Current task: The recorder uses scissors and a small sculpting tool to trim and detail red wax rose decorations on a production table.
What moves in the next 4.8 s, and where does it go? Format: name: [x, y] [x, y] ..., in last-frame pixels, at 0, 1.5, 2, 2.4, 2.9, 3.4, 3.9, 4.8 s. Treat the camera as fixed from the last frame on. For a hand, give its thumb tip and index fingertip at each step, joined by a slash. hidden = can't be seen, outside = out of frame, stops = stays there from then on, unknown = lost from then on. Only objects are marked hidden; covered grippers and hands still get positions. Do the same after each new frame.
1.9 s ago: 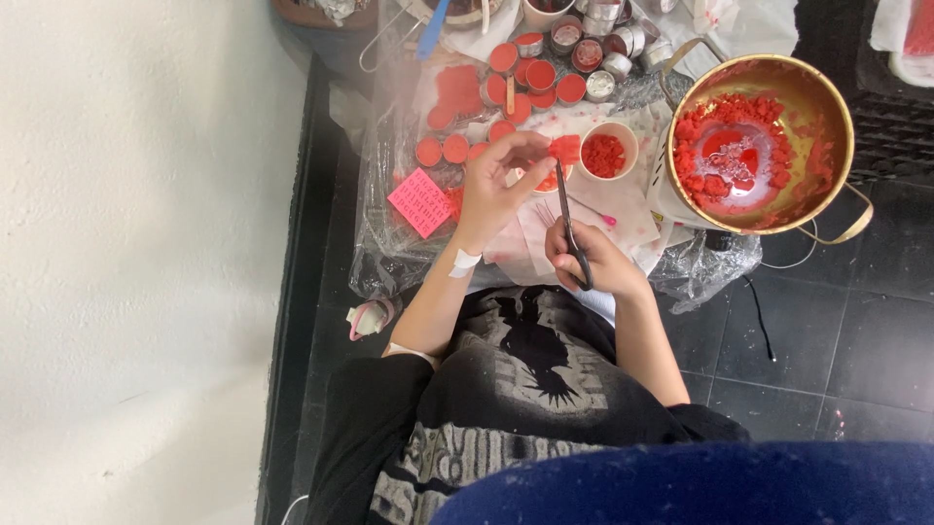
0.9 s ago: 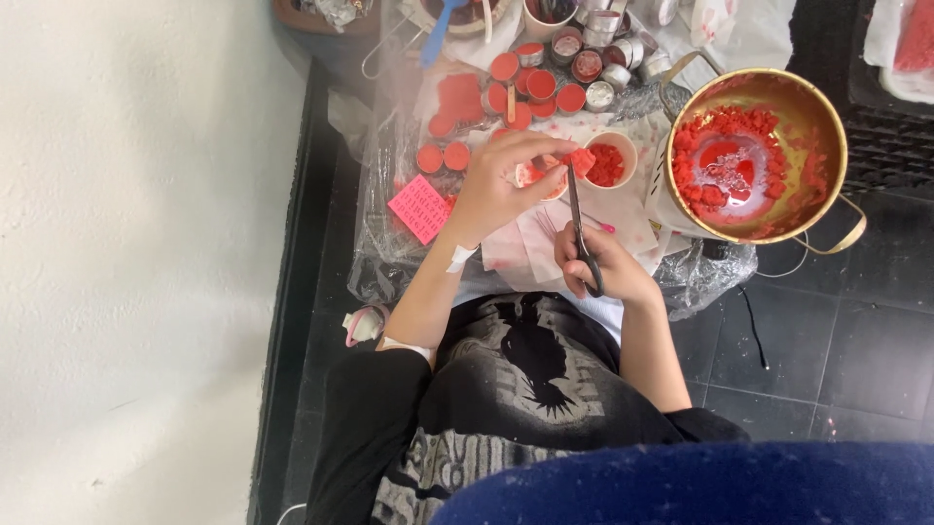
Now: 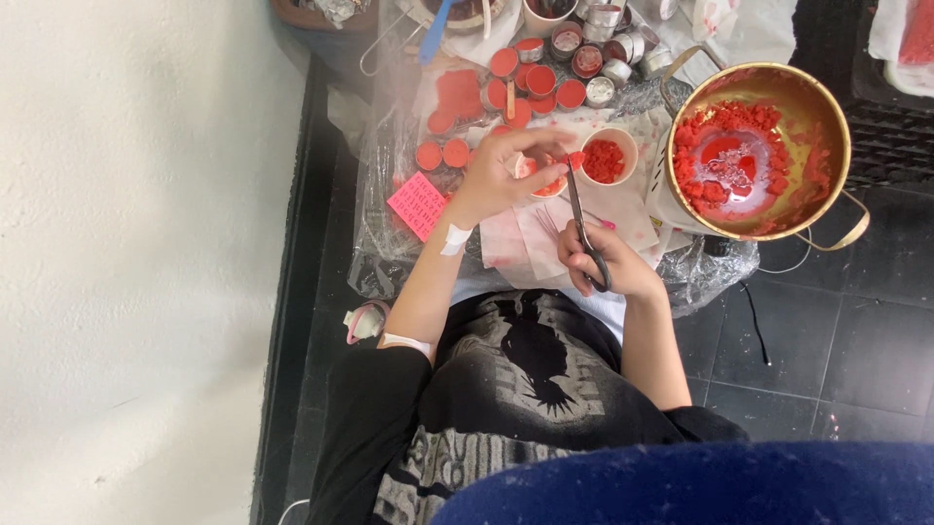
black-handled scissors: [582, 235] [594, 228] [585, 231] [586, 232] [595, 190] [595, 170] [588, 170] [584, 173]
red wax piece: hidden hidden hidden hidden [530, 164] [557, 169] [556, 176] [548, 180]
left hand: [560, 173]/[576, 149] [559, 156]/[564, 145] [529, 184]/[520, 156] [548, 166]/[543, 163] [523, 165]/[528, 151] [525, 176]/[535, 159] [541, 181]/[548, 170] [544, 186]/[554, 170]
right hand: [573, 258]/[583, 257] [567, 244]/[577, 244] [563, 243]/[568, 245] [563, 250]/[569, 250] [566, 189]/[569, 168] [564, 176]/[568, 169] [558, 176]/[561, 172] [552, 189]/[558, 178]

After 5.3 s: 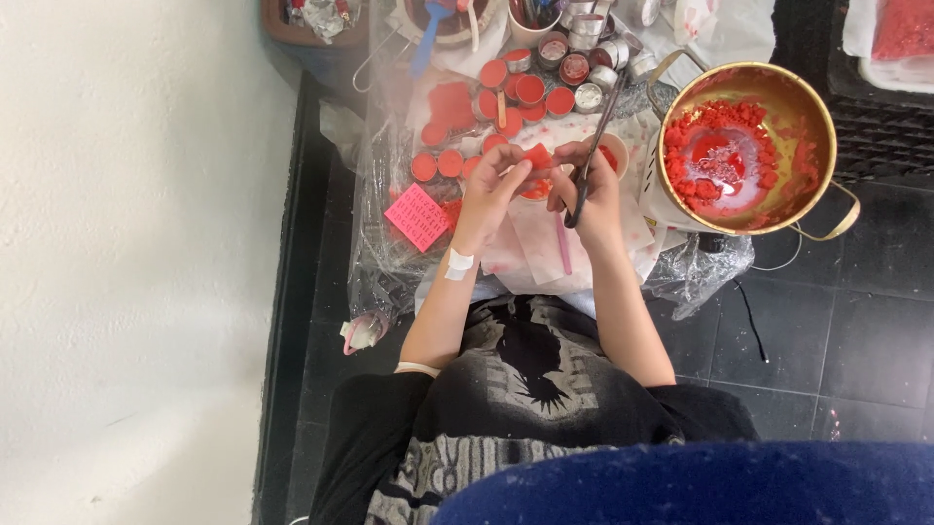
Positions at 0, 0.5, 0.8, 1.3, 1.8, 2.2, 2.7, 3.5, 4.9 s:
black-handled scissors: [590, 160] [596, 163] [545, 210] [550, 210] [549, 209] [548, 208] [547, 213] [543, 212] [538, 217]
red wax piece: [537, 157] [531, 162] [536, 158] [540, 167] [542, 165] [545, 159] [540, 170] [537, 177] [528, 161]
left hand: [523, 164]/[525, 158] [531, 168]/[536, 157] [529, 164]/[533, 156] [536, 168]/[539, 158] [538, 167]/[538, 161] [538, 163]/[539, 160] [536, 172]/[533, 177] [532, 176]/[532, 179] [525, 165]/[529, 151]
right hand: [555, 171]/[560, 152] [565, 168]/[572, 156] [526, 240]/[531, 226] [537, 237]/[545, 229] [539, 234]/[543, 229] [545, 230]/[535, 223] [543, 236]/[536, 231] [541, 233]/[534, 230] [522, 244]/[530, 237]

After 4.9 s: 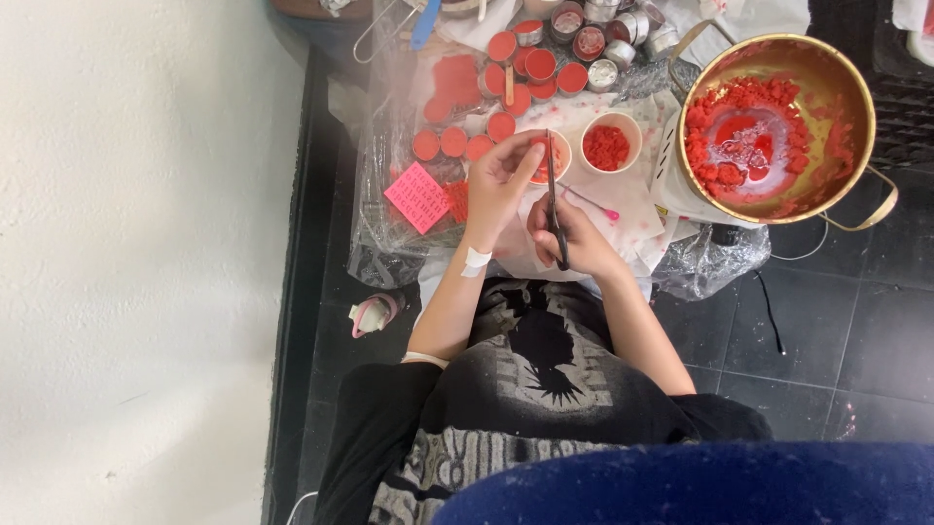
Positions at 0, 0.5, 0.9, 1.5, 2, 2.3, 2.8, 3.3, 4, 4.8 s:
black-handled scissors: [552, 207] [553, 206] [549, 211] [545, 211] [550, 213] [551, 214] [550, 215] [551, 215] [550, 215] [550, 231]
red wax piece: [543, 146] [541, 145] [542, 145] [524, 135] [531, 133] [535, 134] [539, 140] [536, 147] [530, 149] hidden
left hand: [539, 151]/[544, 134] [533, 149]/[540, 132] [533, 150]/[539, 137] [518, 138]/[521, 121] [527, 147]/[526, 116] [535, 155]/[521, 134] [525, 154]/[527, 132] [529, 153]/[537, 135] [526, 155]/[530, 137] [608, 128]/[611, 123]
right hand: [533, 235]/[543, 227] [554, 232]/[542, 226] [548, 236]/[541, 233] [540, 239]/[542, 242] [537, 236]/[547, 238] [539, 236]/[549, 236] [537, 239]/[546, 239] [540, 240]/[544, 241] [537, 241]/[547, 243] [528, 245]/[545, 245]

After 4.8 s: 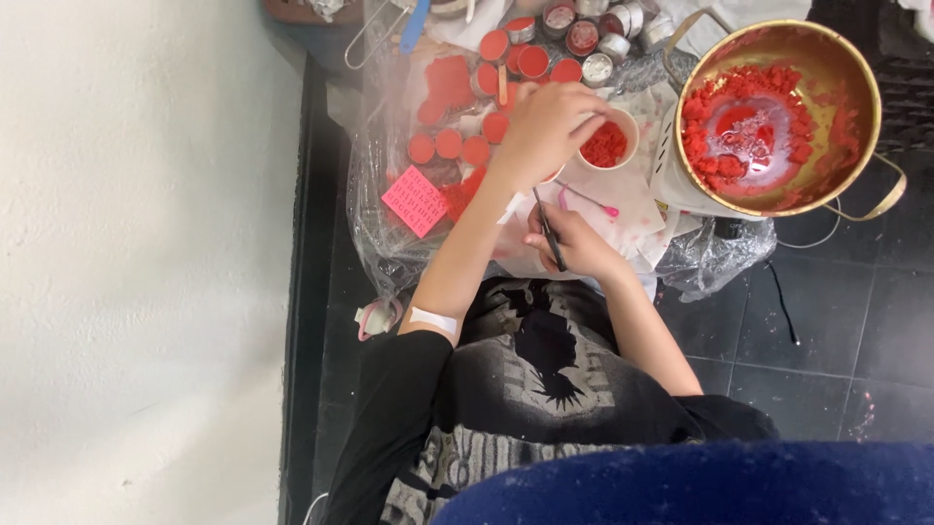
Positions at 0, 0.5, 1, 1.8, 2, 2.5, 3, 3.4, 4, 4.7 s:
black-handled scissors: [546, 225] [551, 208] [554, 209] [556, 209] [556, 210] [558, 209] [557, 209] [555, 209] stops
red wax piece: hidden hidden [522, 132] [543, 144] [544, 145] [544, 145] [542, 146] [542, 144] [538, 140] [532, 141]
left hand: [600, 119]/[604, 114] [529, 157]/[538, 141] [515, 129]/[528, 119] [536, 148]/[535, 121] [533, 149]/[532, 130] [534, 151]/[536, 138] [532, 152]/[533, 139] [535, 154]/[526, 133] [528, 148]/[528, 131] [523, 147]/[526, 133]
right hand: [523, 239]/[541, 238] [536, 231]/[546, 232] [553, 233]/[549, 234] [551, 236]/[552, 236] [550, 236]/[553, 237] [550, 236]/[554, 234] [545, 237]/[557, 234] stops

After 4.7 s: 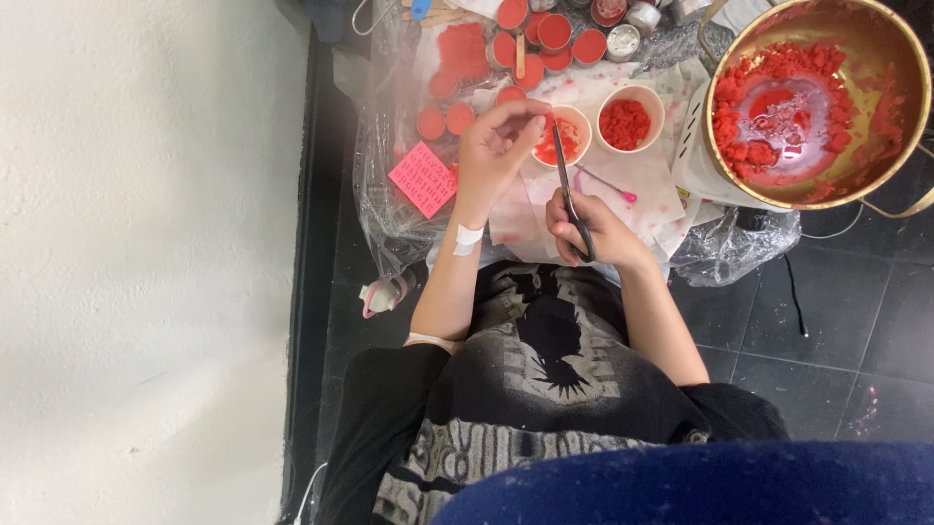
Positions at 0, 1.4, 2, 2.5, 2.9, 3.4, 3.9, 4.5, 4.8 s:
left hand: [540, 124]/[543, 108] [544, 123]/[545, 101] [539, 117]/[546, 87] [538, 117]/[547, 92] [546, 115]/[560, 93] [551, 115]/[548, 96] [543, 104]/[552, 92] [555, 135]/[564, 112] [554, 132]/[553, 115]

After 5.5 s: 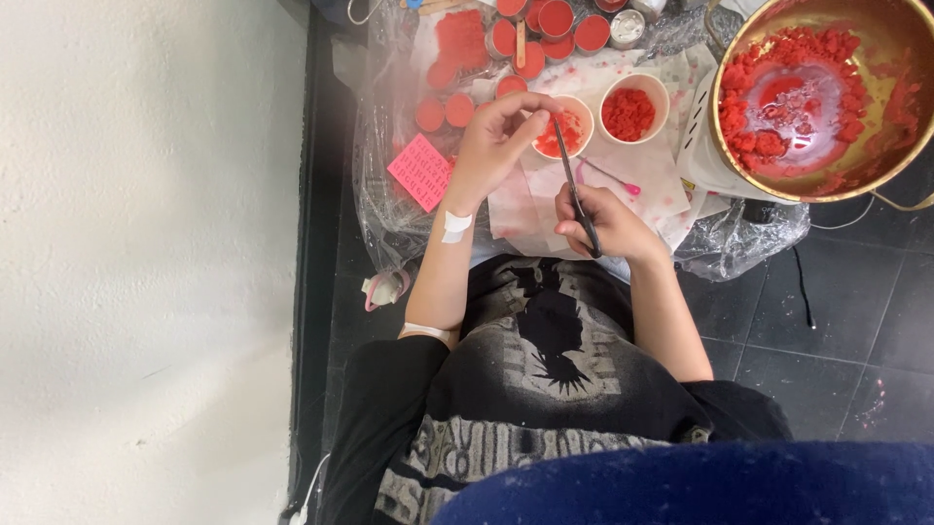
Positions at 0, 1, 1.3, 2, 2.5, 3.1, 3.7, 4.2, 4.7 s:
black-handled scissors: [575, 197] [576, 193] [622, 153] [612, 159] [617, 144] [617, 157] [572, 208] [580, 219] [588, 220]
red wax piece: [553, 114] [540, 107] [571, 124] [572, 139] [572, 151] [569, 157] [560, 133] [574, 136] [580, 141]
left hand: [546, 117]/[557, 112] [532, 108]/[545, 104] [562, 134]/[573, 114] [595, 92]/[596, 60] [564, 163]/[575, 135] [562, 171]/[558, 157] [551, 140]/[546, 125] [566, 140]/[569, 134] [573, 154]/[572, 147]
right hand: [557, 230]/[575, 222] [548, 218]/[568, 209] [577, 155]/[592, 130] [575, 160]/[585, 148] [577, 159]/[589, 139] [576, 161]/[587, 151] [540, 231]/[550, 215] [553, 247]/[564, 241] [564, 244]/[584, 244]

